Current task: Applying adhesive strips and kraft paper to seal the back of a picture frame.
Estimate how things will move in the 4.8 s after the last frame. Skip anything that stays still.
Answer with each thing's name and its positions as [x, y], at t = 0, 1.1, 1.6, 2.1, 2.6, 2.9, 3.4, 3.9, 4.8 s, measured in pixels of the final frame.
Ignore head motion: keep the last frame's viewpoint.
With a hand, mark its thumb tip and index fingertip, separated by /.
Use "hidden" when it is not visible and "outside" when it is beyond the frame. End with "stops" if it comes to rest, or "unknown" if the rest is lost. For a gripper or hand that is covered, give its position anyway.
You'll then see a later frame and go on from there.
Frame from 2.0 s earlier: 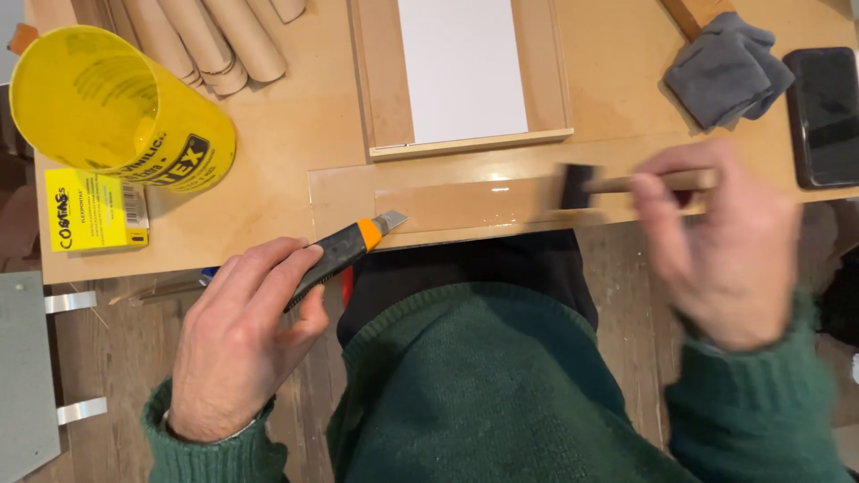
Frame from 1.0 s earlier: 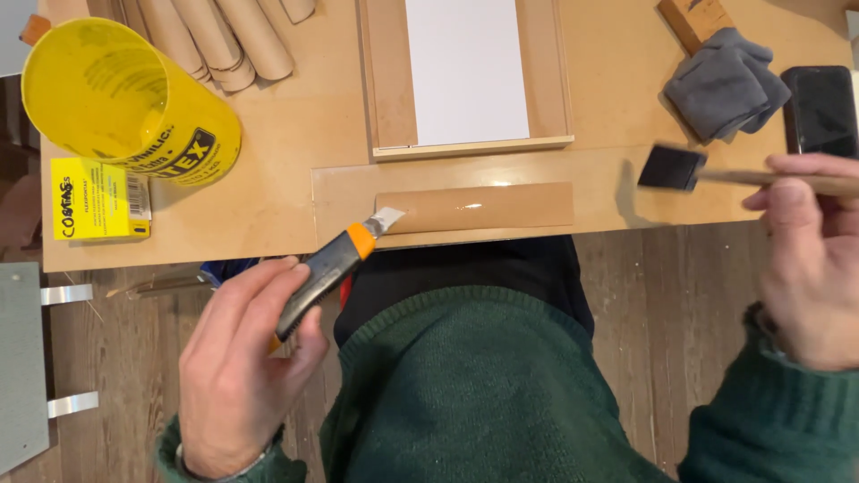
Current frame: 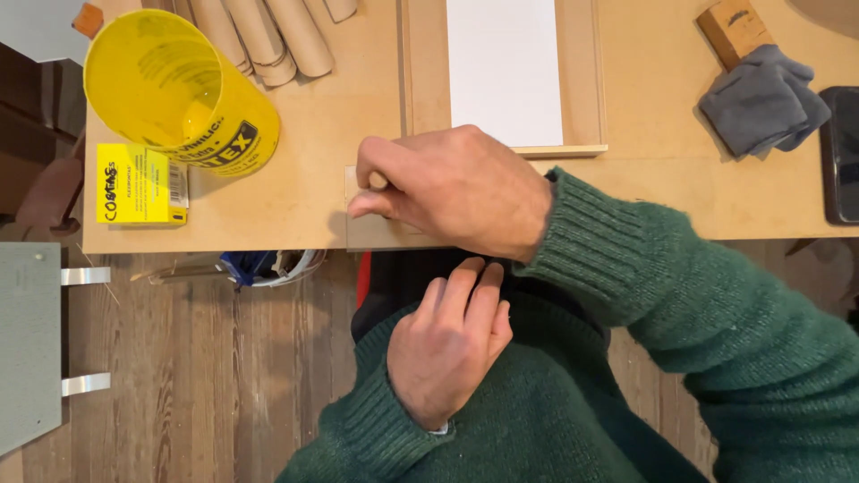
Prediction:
black and orange utility knife: hidden hidden hidden [413, 250] [366, 239] [322, 211] [324, 195] [310, 190] [323, 188]
foam brush with wooden handle: [378, 180] [357, 187] [358, 200] [568, 145] [690, 204] [602, 225] [708, 177] [177, 74] [158, 91]
left hand: [502, 308]/[494, 265] [496, 308]/[487, 266] [494, 308]/[484, 264] [414, 293]/[395, 256] [364, 275]/[345, 246] [319, 246]/[296, 222] [321, 227]/[298, 201] [314, 226]/[283, 199] [323, 227]/[303, 203]
right hand: [362, 209]/[392, 178] [352, 209]/[387, 185] [350, 228]/[382, 201] [583, 133]/[595, 120] [696, 191]/[710, 196] [627, 222]/[640, 212] [730, 211]/[747, 210] [237, 69]/[240, 58] [733, 233]/[675, 226]

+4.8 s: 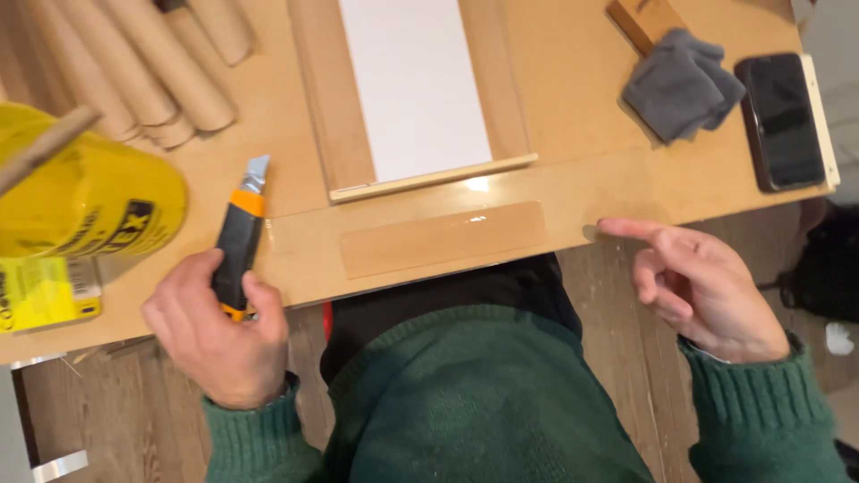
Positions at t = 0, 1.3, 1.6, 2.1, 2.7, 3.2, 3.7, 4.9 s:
kraft paper strip: [442, 239] [442, 239] [442, 239] [442, 239] [442, 239] [442, 239] [442, 239] [460, 254]
left hand: [248, 280]/[218, 261] [255, 277]/[229, 255] [258, 277]/[231, 256] [253, 284]/[230, 258] [250, 288]/[227, 263] [255, 286]/[227, 263] [258, 283]/[218, 265] [418, 300]/[392, 266]
right hand: [657, 230]/[607, 224] [626, 231]/[563, 242] [617, 235]/[557, 242] [607, 250]/[565, 241] [587, 260]/[561, 240] [563, 269]/[543, 254] [578, 260]/[548, 242] [558, 210]/[558, 208]

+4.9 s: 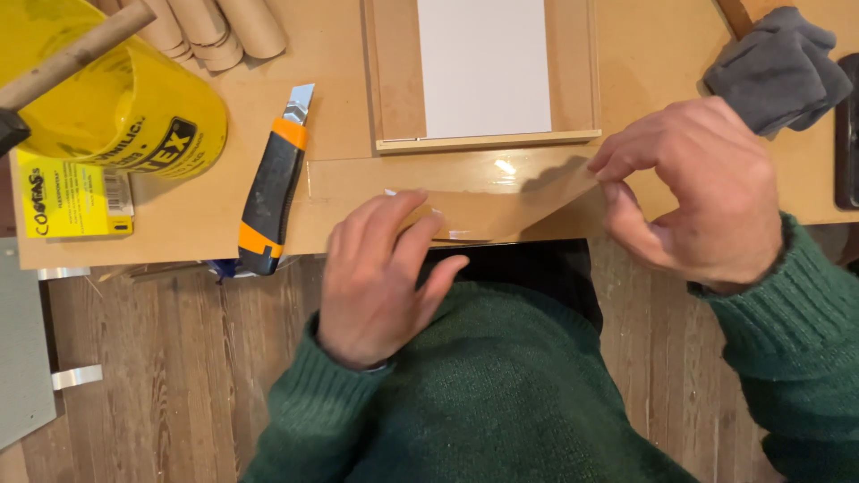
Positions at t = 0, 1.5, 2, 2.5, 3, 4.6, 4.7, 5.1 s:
kraft paper strip: [503, 212] [487, 117] [489, 115] stops
left hand: [452, 257]/[429, 217] [384, 117]/[368, 108] [373, 106]/[351, 103] [378, 117]/[341, 99] [380, 116]/[351, 102] [383, 136]/[359, 110] stops
right hand: [621, 174]/[623, 169] [628, 85]/[647, 48] [617, 89]/[629, 61] [616, 86]/[626, 61] [616, 88]/[628, 55] stops

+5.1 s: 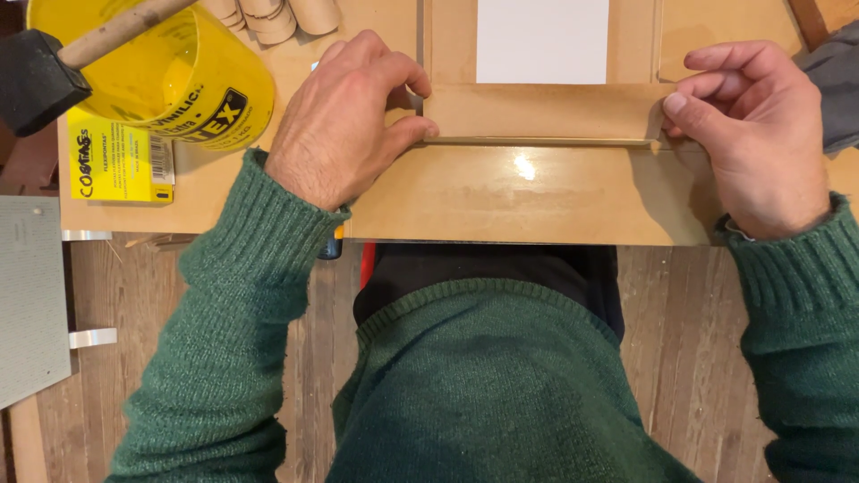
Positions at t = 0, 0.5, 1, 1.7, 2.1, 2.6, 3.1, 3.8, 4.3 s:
left hand: [430, 130]/[412, 94] [429, 123]/[413, 94] [430, 124]/[412, 96] [428, 125]/[416, 94] [455, 167]/[446, 108] [486, 242]/[456, 144] [478, 246]/[448, 146] [471, 243]/[447, 145] [608, 261]/[565, 143]
right hand: [678, 98]/[697, 61] [677, 97]/[695, 64] [674, 97]/[692, 64] [667, 110]/[687, 75] [662, 120]/[679, 80] [658, 123]/[677, 78] [661, 118]/[680, 74] [663, 115]/[683, 86] [665, 115]/[684, 85]

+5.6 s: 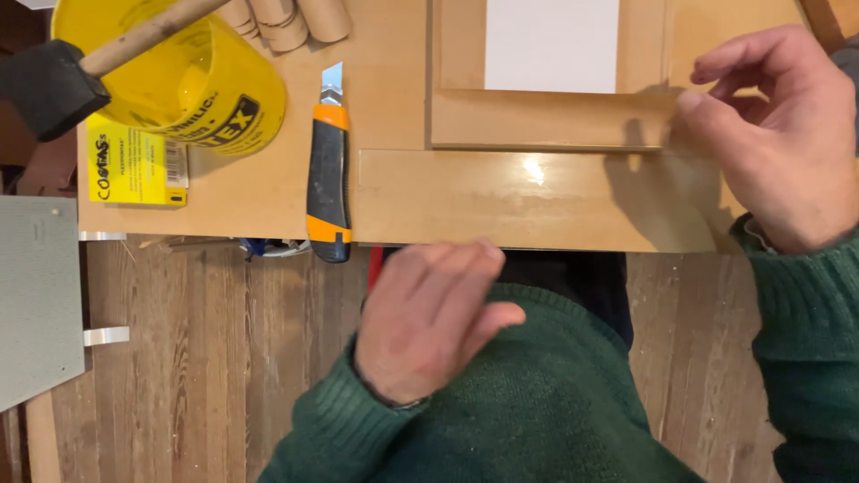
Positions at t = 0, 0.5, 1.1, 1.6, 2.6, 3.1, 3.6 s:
kraft paper strip: [553, 119] [520, 130] [501, 131] stops
left hand: [518, 311]/[488, 246] [548, 365]/[536, 306] [542, 359]/[529, 297] stops
right hand: [689, 100]/[711, 70] [456, 85]/[473, 65] [455, 96]/[471, 84] stops

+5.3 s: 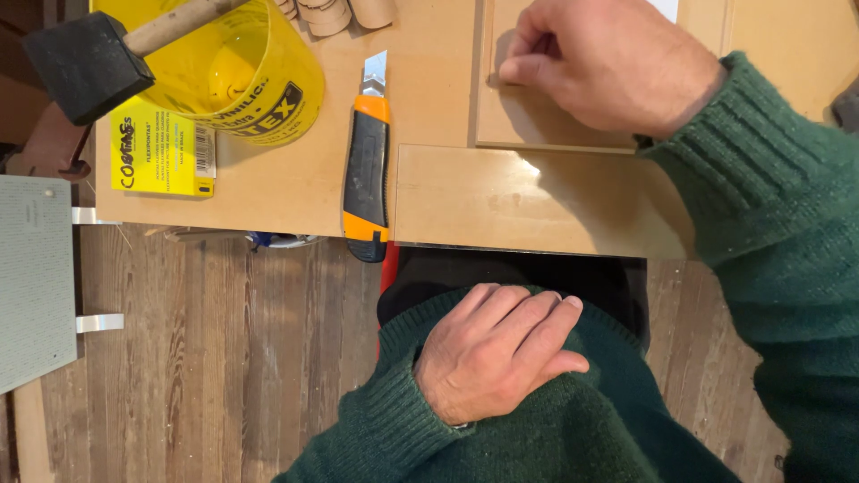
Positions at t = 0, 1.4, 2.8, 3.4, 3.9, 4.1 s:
kraft paper strip: [557, 126] [573, 139] [587, 135] stops
left hand: [580, 366]/[572, 301] [637, 302]/[624, 197] [665, 287]/[663, 175] stops
right hand: [506, 72]/[519, 65] [704, 133]/[710, 126] [682, 163]/[710, 141] [679, 162]/[712, 145] [679, 164]/[720, 152] [679, 166]/[722, 152]

